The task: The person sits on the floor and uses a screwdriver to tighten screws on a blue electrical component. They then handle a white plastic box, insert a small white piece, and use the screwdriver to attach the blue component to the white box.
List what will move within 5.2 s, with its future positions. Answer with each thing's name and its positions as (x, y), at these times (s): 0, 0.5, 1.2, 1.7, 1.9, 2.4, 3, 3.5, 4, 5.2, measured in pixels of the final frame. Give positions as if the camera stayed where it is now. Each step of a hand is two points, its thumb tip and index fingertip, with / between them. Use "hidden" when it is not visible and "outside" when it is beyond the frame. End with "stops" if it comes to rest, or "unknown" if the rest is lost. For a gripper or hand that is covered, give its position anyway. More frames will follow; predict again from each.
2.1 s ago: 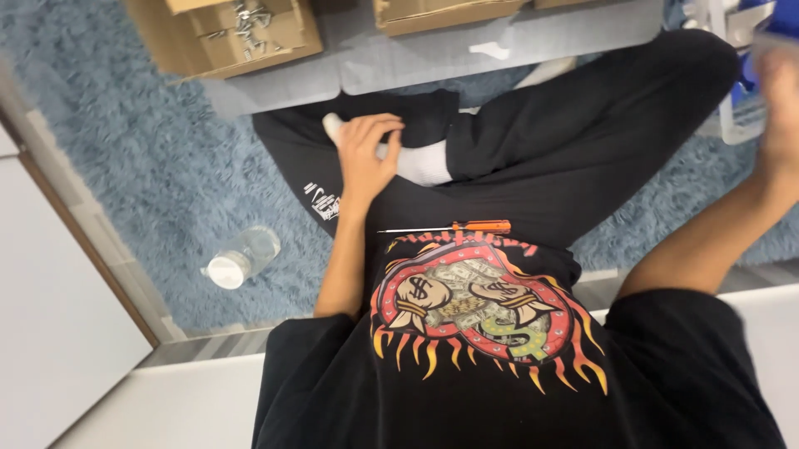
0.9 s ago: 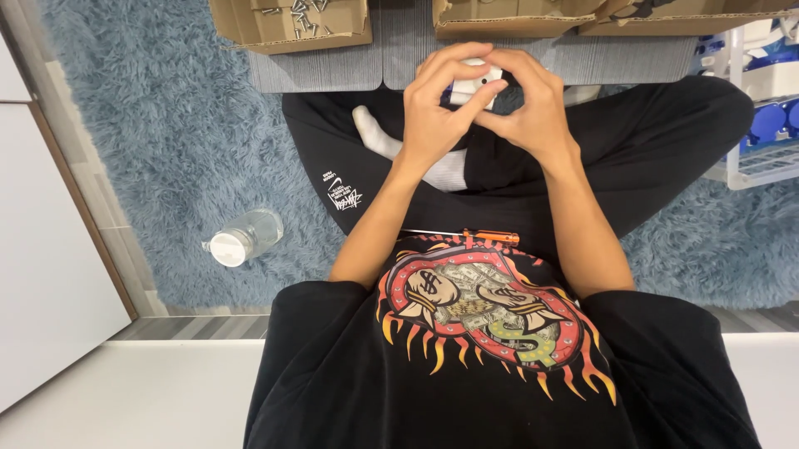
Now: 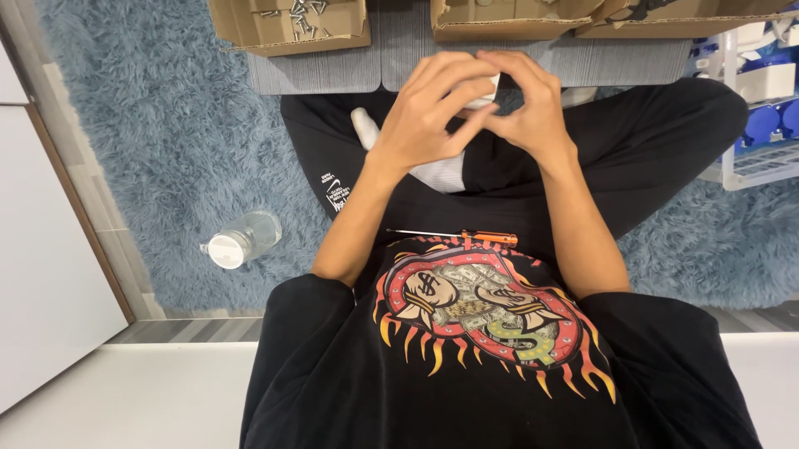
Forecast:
small white threaded fitting: (481, 84) (483, 85) (482, 86) (483, 87) (482, 87) (460, 78) (447, 81) (442, 75) (439, 80) (416, 84)
left hand: (490, 99)/(486, 90) (514, 96)/(489, 72) (504, 102)/(495, 72) (507, 102)/(496, 66) (487, 96)/(500, 74) (470, 85)/(452, 84) (442, 87)/(447, 77) (442, 83)/(442, 61) (434, 87)/(446, 63) (409, 90)/(445, 74)
right hand: (465, 99)/(480, 58) (467, 97)/(481, 61) (463, 104)/(483, 64) (468, 100)/(482, 66) (464, 100)/(482, 64) (456, 111)/(479, 61) stops

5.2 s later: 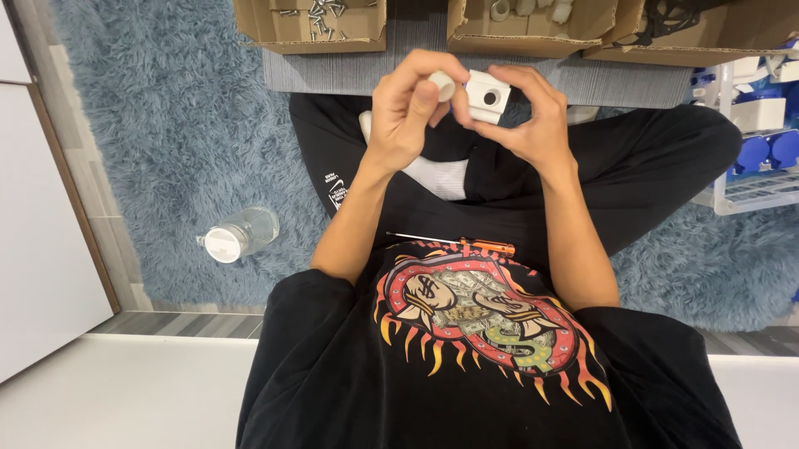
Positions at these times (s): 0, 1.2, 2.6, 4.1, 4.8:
white plastic box with blue socket cover: (483, 97) (480, 90) (496, 81) (457, 87) (460, 86)
orange-handled screwdriver: (466, 243) (466, 243) (467, 245) (603, 134) (591, 129)
small white threaded fitting: (439, 86) (455, 56) hidden hidden hidden
left hand: (433, 91)/(467, 79) (453, 74)/(465, 54) (473, 110)/(506, 92) (479, 110)/(457, 70) (481, 109)/(459, 69)
right hand: (466, 123)/(493, 73) (464, 116)/(492, 64) (487, 258)/(475, 241) (662, 143)/(658, 139) (650, 131)/(641, 129)

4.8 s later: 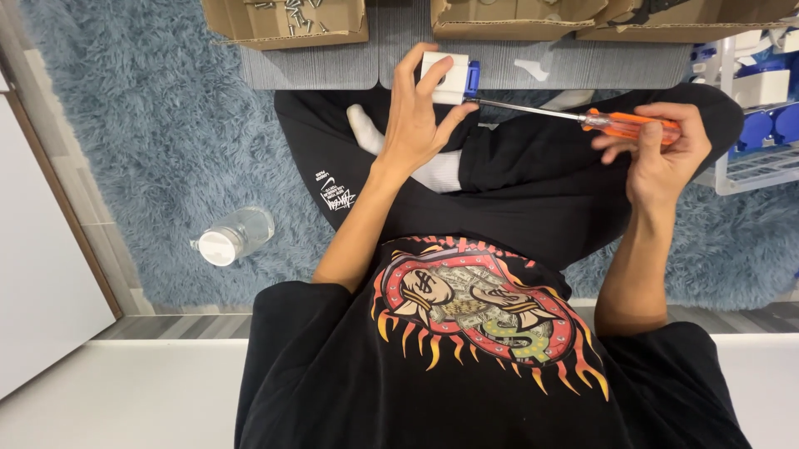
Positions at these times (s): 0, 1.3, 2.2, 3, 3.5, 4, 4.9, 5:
orange-handled screwdriver: (589, 118) (576, 123) (576, 123) (576, 128) (578, 128) stops
right hand: (651, 117)/(642, 115) (622, 118)/(617, 119) (618, 132)/(613, 114) (621, 116)/(605, 122) (621, 121)/(604, 121) (621, 129)/(614, 117) (623, 125)/(628, 115) (619, 132)/(635, 117)

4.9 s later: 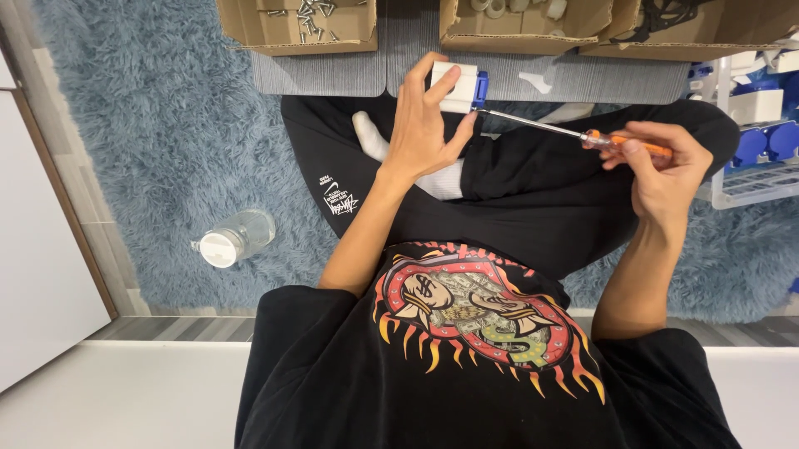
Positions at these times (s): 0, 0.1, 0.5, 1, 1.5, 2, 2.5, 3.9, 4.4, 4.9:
orange-handled screwdriver: (588, 137) (589, 137) (590, 138) (590, 137) (602, 137) (583, 150) (567, 161) (618, 137) (605, 131) (588, 127)
left hand: (473, 110)/(454, 70) (473, 110)/(455, 69) (474, 109)/(455, 69) (474, 109)/(455, 69) (473, 107)/(456, 65) (471, 144)/(464, 110) (482, 159)/(498, 146) (475, 105)/(450, 61) (455, 104)/(450, 85) (474, 107)/(460, 82)
right hand: (626, 137)/(631, 127) (623, 144)/(638, 129) (633, 130)/(627, 131) (628, 136)/(621, 133) (623, 160)/(638, 159) (610, 170)/(624, 167) (596, 179)/(608, 176) (686, 149)/(690, 143) (671, 140)/(676, 133) (655, 135)/(658, 129)

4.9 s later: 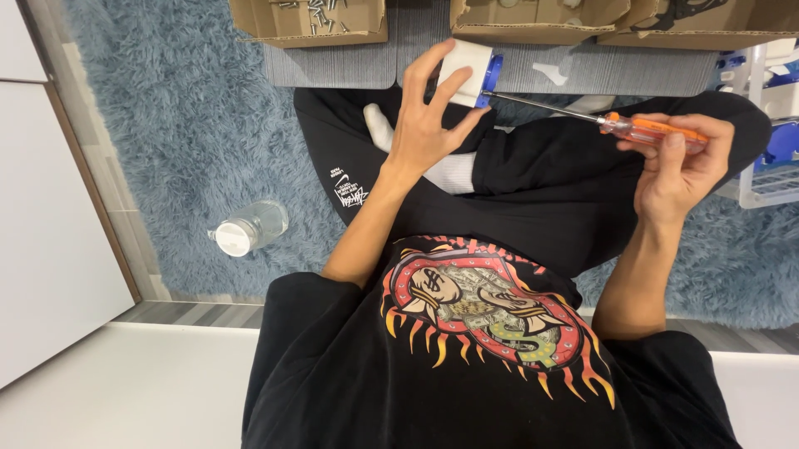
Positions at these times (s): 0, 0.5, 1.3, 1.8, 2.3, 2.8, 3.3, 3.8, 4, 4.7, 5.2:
orange-handled screwdriver: (604, 121) (597, 123) (594, 124) (594, 124) (595, 128) stops
right hand: (675, 130)/(679, 122) (631, 144)/(655, 135) (623, 142)/(632, 124) (616, 143)/(633, 123) (616, 143)/(632, 133) (619, 141)/(633, 131) (626, 137)/(634, 131) (625, 136)/(633, 129) (634, 139)/(630, 122) (639, 129)/(628, 130) (636, 130)/(629, 126)

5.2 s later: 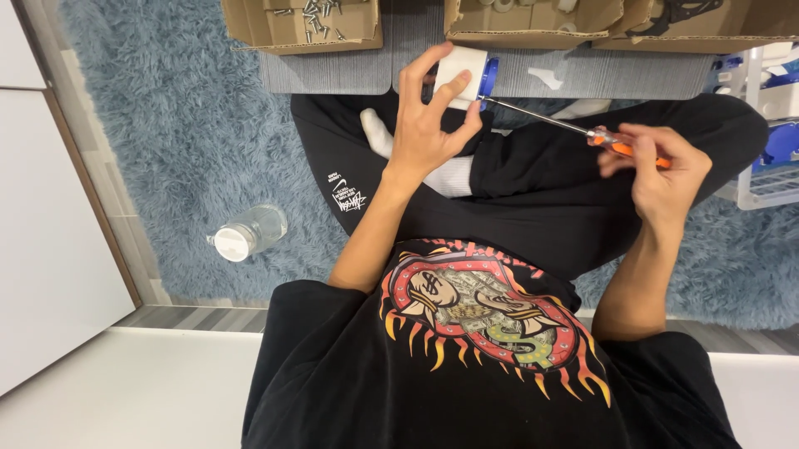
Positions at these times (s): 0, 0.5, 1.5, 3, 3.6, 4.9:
white plastic box with blue socket cover: (464, 79) (464, 80) (456, 88) (451, 89) (452, 89) (457, 87)
orange-handled screwdriver: (592, 135) (598, 135) (617, 135) (599, 141) (593, 133) (589, 132)
left hand: (477, 99)/(470, 79) (480, 99)/(468, 81) (336, 36)/(331, 40) (476, 106)/(448, 94) (472, 106)/(475, 92) (465, 110)/(479, 90)
right hand: (632, 134)/(624, 130) (621, 152)/(634, 139) (655, 162)/(668, 143) (662, 152)/(664, 142) (658, 140)/(656, 131) (613, 151)/(632, 132)

